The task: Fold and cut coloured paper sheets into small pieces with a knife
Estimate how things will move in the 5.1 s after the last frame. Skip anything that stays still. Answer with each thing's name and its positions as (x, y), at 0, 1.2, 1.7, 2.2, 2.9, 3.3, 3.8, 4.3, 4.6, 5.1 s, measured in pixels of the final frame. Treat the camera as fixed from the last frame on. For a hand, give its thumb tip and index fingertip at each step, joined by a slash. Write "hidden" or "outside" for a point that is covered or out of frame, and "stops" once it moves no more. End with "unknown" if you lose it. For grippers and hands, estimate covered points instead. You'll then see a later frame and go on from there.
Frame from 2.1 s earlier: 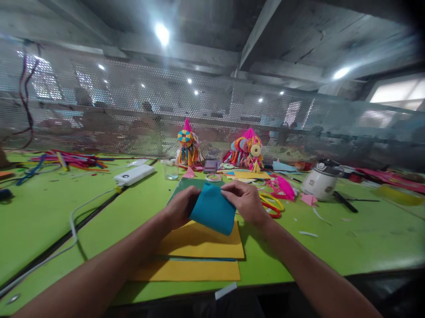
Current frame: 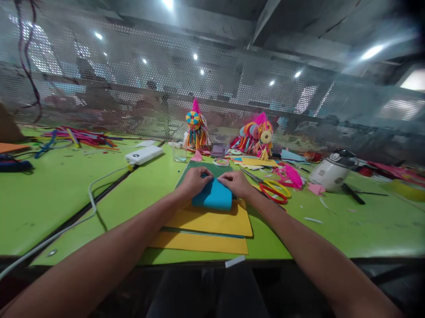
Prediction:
blue paper sheet: (214, 196) (221, 202) (214, 199) (213, 199) (213, 200) (213, 199) (211, 197) (211, 198) stops
left hand: (212, 177)/(212, 179) (215, 205)/(214, 209) (209, 216)/(211, 216) (210, 219)/(209, 225) (209, 221)/(205, 228) (210, 220)/(205, 227) (207, 220)/(207, 224) (202, 220)/(201, 225) (193, 221)/(189, 228) (200, 212)/(193, 219)
right hand: (217, 180)/(218, 185) (214, 188)/(214, 190) (214, 188)/(214, 189) (215, 188)/(214, 190) (215, 187)/(214, 188) (221, 179)/(219, 181) (221, 222)/(212, 220) (223, 224)/(212, 218) (231, 223)/(217, 217) (237, 226)/(226, 220)

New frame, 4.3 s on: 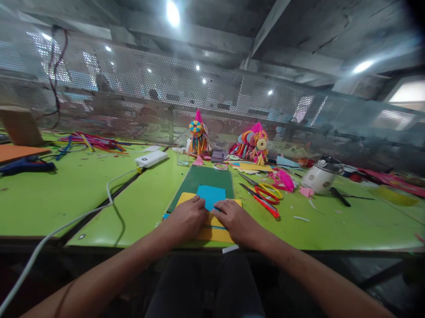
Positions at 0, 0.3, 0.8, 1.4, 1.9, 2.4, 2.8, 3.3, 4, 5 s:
blue paper sheet: (211, 197) (211, 198) (212, 199) (219, 199) (219, 202) stops
small pink folded paper: (199, 161) (199, 161) (199, 161) (199, 161) (199, 161) (199, 161) (199, 161) (200, 158) (216, 151) (216, 151)
left hand: (203, 215)/(202, 220) (195, 217)/(192, 223) (201, 209)/(195, 214) (219, 206)/(215, 198) (216, 199)/(214, 200) (215, 199)/(213, 200) (216, 199)/(213, 201) (215, 200)/(214, 201) stops
right hand: (221, 219)/(211, 214) (228, 219)/(216, 213) (233, 221)/(224, 216) (233, 220)/(225, 217) (231, 193)/(227, 195) (236, 189)/(231, 190) (216, 163)/(215, 167) (204, 155)/(205, 158) (220, 151)/(222, 150) (212, 155)/(213, 151)

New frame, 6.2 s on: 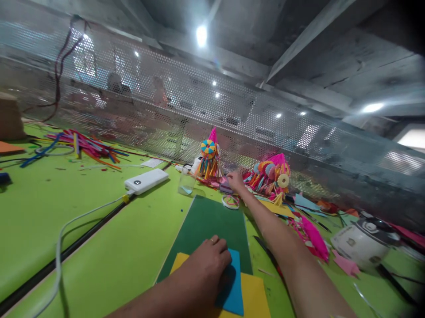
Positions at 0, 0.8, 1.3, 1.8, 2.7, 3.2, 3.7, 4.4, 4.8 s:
blue paper sheet: (232, 282) (232, 279) (232, 279) (231, 276) (232, 288) (228, 280) (231, 276) (226, 277) (223, 267)
left hand: (229, 275)/(225, 275) (229, 271)/(224, 273) (232, 271)/(227, 270) (228, 276)/(229, 269) (225, 271)/(229, 267) (222, 270)/(228, 267) (223, 271)/(227, 268) (219, 266)/(229, 263) (218, 265)/(225, 238)
right hand: (224, 177)/(225, 175) (259, 209)/(251, 207) (265, 262)/(254, 258) (235, 301)/(233, 284) outside/(226, 284) outside/(222, 283) outside/(225, 290) (240, 316)/(233, 278) (245, 271)/(243, 250)

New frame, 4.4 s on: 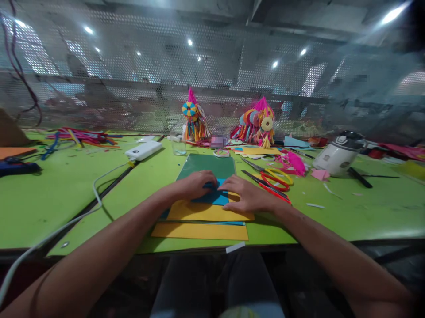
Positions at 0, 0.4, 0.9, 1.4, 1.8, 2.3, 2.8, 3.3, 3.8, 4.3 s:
red and black utility knife: (268, 187) (268, 187) (268, 187) (268, 187) (268, 187) (268, 187) (263, 184) (264, 187) (271, 191) (282, 217)
left hand: (209, 190)/(217, 188) (209, 191)/(214, 175) (209, 190)/(215, 176) (209, 192)/(217, 173) (209, 191)/(217, 173) (211, 185)/(214, 176) (211, 185)/(207, 181) (209, 185)/(209, 179) stops
right hand: (223, 208)/(218, 191) (228, 188)/(227, 178) (226, 198)/(222, 178) (227, 197)/(221, 178) (228, 188)/(225, 174) (260, 178)/(265, 183) (267, 188)/(270, 188) (268, 192)/(266, 189) (277, 200)/(269, 188) (296, 229)/(278, 209)

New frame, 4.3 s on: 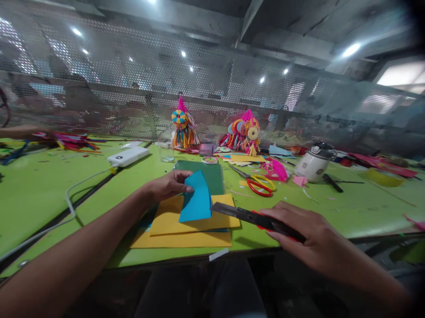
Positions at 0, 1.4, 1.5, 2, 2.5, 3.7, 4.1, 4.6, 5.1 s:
blue paper sheet: (198, 198) (199, 202) (199, 203) (203, 202) (203, 204) stops
red and black utility knife: (260, 221) (254, 218) (253, 217) (242, 208) (236, 207) (234, 212) (233, 215) (224, 217) (217, 217)
left hand: (193, 192)/(196, 185) (197, 195)/(196, 190) (199, 195)/(197, 191) (204, 195)/(199, 192) (200, 196)/(204, 184) (199, 203)/(205, 199) stops
right hand: (274, 233)/(259, 214) (269, 227)/(255, 216) (264, 223)/(251, 213) (250, 213)/(242, 208) (245, 211)/(236, 204) (243, 216)/(233, 209) (242, 219)/(233, 212) (235, 220)/(227, 213) (228, 221)/(221, 216)

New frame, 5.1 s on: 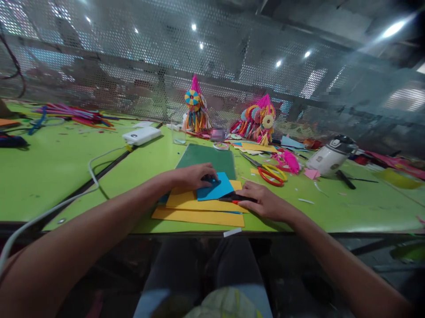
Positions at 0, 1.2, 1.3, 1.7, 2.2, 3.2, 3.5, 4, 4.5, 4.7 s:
blue paper sheet: (216, 188) (217, 189) (217, 187) (215, 188) (214, 188) (213, 183) (211, 176) stops
red and black utility knife: (234, 198) (225, 216) (237, 207) (255, 173) (259, 175) (272, 181) stops
left hand: (211, 185)/(217, 182) (211, 185)/(217, 183) (212, 185)/(217, 183) (209, 180)/(216, 174) (205, 179)/(207, 171) (213, 172)/(204, 171) (217, 165)/(215, 163) (215, 159)/(218, 152) (216, 162)/(218, 155) (213, 161)/(215, 154)
right hand: (240, 203)/(233, 199) (239, 221)/(228, 213) (248, 211)/(236, 202) (258, 176)/(256, 173) (215, 189)/(213, 171) (221, 175)/(220, 165) (221, 168)/(220, 163) (222, 166)/(223, 149) (221, 167)/(221, 152) (219, 172)/(217, 151)

